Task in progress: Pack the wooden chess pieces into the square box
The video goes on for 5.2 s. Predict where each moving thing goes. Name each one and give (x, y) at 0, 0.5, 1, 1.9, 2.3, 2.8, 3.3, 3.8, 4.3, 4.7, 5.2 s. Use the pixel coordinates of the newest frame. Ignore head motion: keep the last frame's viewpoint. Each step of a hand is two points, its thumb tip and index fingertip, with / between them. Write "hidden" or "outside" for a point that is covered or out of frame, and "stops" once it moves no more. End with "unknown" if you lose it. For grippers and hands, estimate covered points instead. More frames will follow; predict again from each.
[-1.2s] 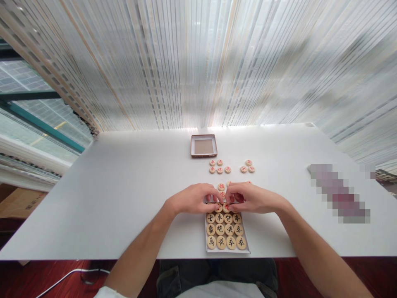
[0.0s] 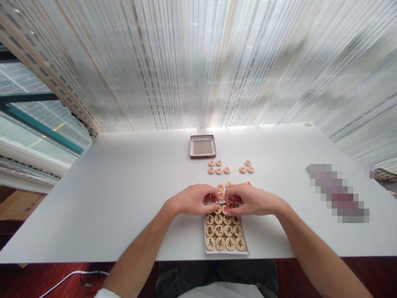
left hand: (217, 209)/(219, 204) (225, 208)/(218, 204) (228, 209)/(219, 204) (227, 209)/(219, 204) (227, 208)/(219, 204) (227, 209)/(220, 202) (227, 210)/(220, 203) (227, 209)/(220, 204) (226, 209)/(224, 200) stops
right hand: (229, 213)/(233, 209) (228, 213)/(232, 209) (239, 175)/(238, 175) (233, 183)/(230, 179) (233, 183)/(230, 179) (233, 184)/(227, 181) (232, 181)/(225, 180) (230, 183)/(225, 182) (229, 185)/(227, 187) (231, 183)/(223, 181) (230, 182)/(226, 184)

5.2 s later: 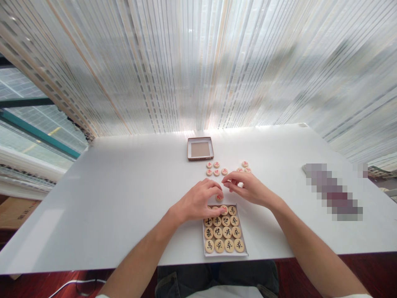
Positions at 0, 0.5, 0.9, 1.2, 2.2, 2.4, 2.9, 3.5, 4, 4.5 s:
round wooden chess piece with red character (horse): (228, 183) (230, 190) (237, 207) (238, 208) (232, 210) stops
left hand: (224, 211)/(224, 202) (224, 211)/(219, 206) (224, 212)/(218, 207) (224, 213)/(218, 207) (224, 212)/(218, 207) (225, 212)/(219, 207) (216, 192)/(216, 192) (213, 190)/(220, 190) (210, 185)/(214, 184) (203, 179)/(209, 177)
right hand: (228, 184)/(224, 185) (234, 191)/(227, 189) (237, 210)/(234, 202) (240, 210)/(236, 204) (236, 208)/(233, 207) (234, 210)/(231, 208) (231, 213)/(228, 209) (234, 211)/(231, 209) (249, 185)/(245, 182) (235, 158)/(232, 159)

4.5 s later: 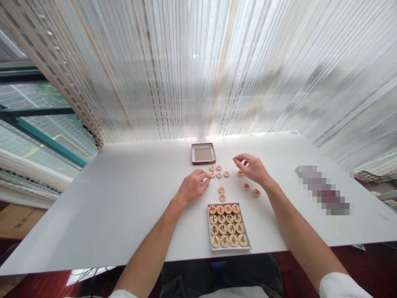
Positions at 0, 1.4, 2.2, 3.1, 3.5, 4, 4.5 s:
round wooden chess piece with red character (chariot): (240, 173) (224, 176) (218, 177) stops
left hand: (207, 180)/(212, 179) (219, 180)/(219, 177) (218, 177)/(217, 178) (219, 182)/(218, 175) (217, 178)/(218, 177) (218, 180)/(217, 180) (215, 191)/(216, 188)
right hand: (235, 161)/(233, 162) (226, 182)/(223, 176) (222, 184)/(216, 176) (222, 183)/(216, 174) (223, 182)/(216, 176) (222, 184)/(216, 179) (222, 183)/(218, 181)

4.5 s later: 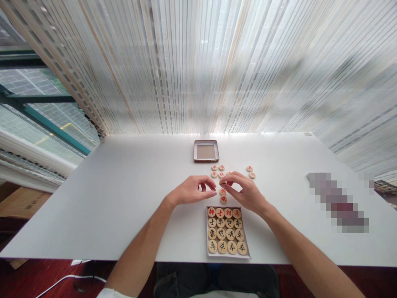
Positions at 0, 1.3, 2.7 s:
round wooden chess piece with red character (chariot): (223, 181) (212, 222) (211, 223)
left hand: (216, 194)/(217, 190) (220, 212)/(217, 206) (221, 210)/(218, 207)
right hand: (225, 186)/(220, 184) (216, 228)/(215, 229) (222, 233)/(210, 228)

